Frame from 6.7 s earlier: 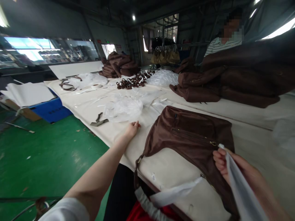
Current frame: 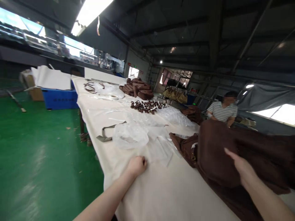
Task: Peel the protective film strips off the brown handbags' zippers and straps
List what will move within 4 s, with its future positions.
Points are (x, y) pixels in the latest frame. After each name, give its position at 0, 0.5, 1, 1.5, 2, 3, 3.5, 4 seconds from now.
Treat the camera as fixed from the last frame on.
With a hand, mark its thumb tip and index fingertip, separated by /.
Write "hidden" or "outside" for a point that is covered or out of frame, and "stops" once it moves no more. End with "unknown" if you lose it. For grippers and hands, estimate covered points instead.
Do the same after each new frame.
brown handbag: hidden hidden (210, 219) (220, 215) (211, 202) stops
white protective film strip: hidden hidden hidden hidden hidden outside (182, 220) (178, 203)
left hand: (145, 161)/(144, 165) (146, 162)/(144, 165) (148, 162)/(145, 166) outside/(227, 205) (211, 215)/(213, 188) (215, 205)/(210, 214) (201, 199)/(193, 200) (204, 199)/(197, 199)

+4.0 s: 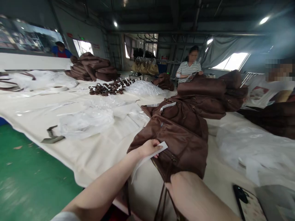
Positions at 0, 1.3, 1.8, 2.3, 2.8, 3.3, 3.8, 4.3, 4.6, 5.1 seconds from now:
white protective film strip: (145, 160) (124, 202) (126, 202) (134, 206) (126, 207) (139, 198) (145, 183) (147, 183) (148, 181) (148, 185)
left hand: (165, 147)/(161, 149) (146, 184)/(138, 187) (151, 177)/(145, 183) (152, 185)/(147, 188) (152, 176)/(149, 181) (159, 172)/(158, 177) (165, 159)/(164, 163) (170, 160)/(166, 165) (167, 157)/(166, 162) (165, 156)/(165, 160)

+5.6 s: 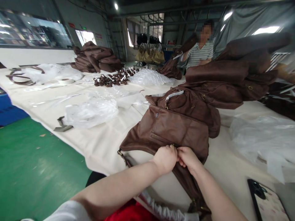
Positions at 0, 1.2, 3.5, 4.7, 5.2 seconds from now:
white protective film strip: hidden (152, 174) (150, 173) (148, 174) (141, 185)
left hand: (174, 158)/(174, 155) (170, 148)/(170, 150) (168, 149)/(168, 154) (171, 146)/(168, 153) (172, 159)/(173, 163)
right hand: (176, 152)/(176, 156) (175, 148)/(172, 152) (274, 216)/(269, 212) (170, 154)/(169, 156) (171, 159)/(170, 163)

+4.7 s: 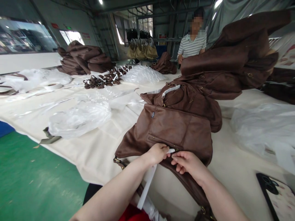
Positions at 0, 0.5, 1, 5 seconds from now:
brown handbag: (173, 135) (173, 135) (173, 135) (181, 150)
white protective film strip: (148, 182) (141, 197) (159, 205) (156, 175)
left hand: (171, 147)/(169, 156) (174, 162)/(175, 168) (170, 163)/(171, 161) (195, 130)/(195, 134)
right hand: (171, 157)/(171, 158) (173, 162)/(173, 167) (178, 156)/(178, 166) (234, 144)/(227, 140)

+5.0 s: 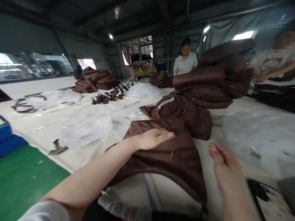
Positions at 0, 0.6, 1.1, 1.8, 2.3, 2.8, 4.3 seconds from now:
brown handbag: (161, 153) (157, 144) (155, 143) (137, 150) stops
white protective film strip: hidden hidden hidden outside (46, 201) hidden outside
left hand: (170, 136)/(174, 140) (153, 163)/(157, 141) (152, 164)/(155, 142) (40, 220)/outside (93, 182)/(94, 180) unknown
right hand: (209, 148)/(208, 146) (222, 157)/(221, 157) (214, 158)/(220, 152) (99, 176)/(99, 183) (92, 183)/(97, 188) (97, 181)/(106, 188) (103, 172)/(109, 170)

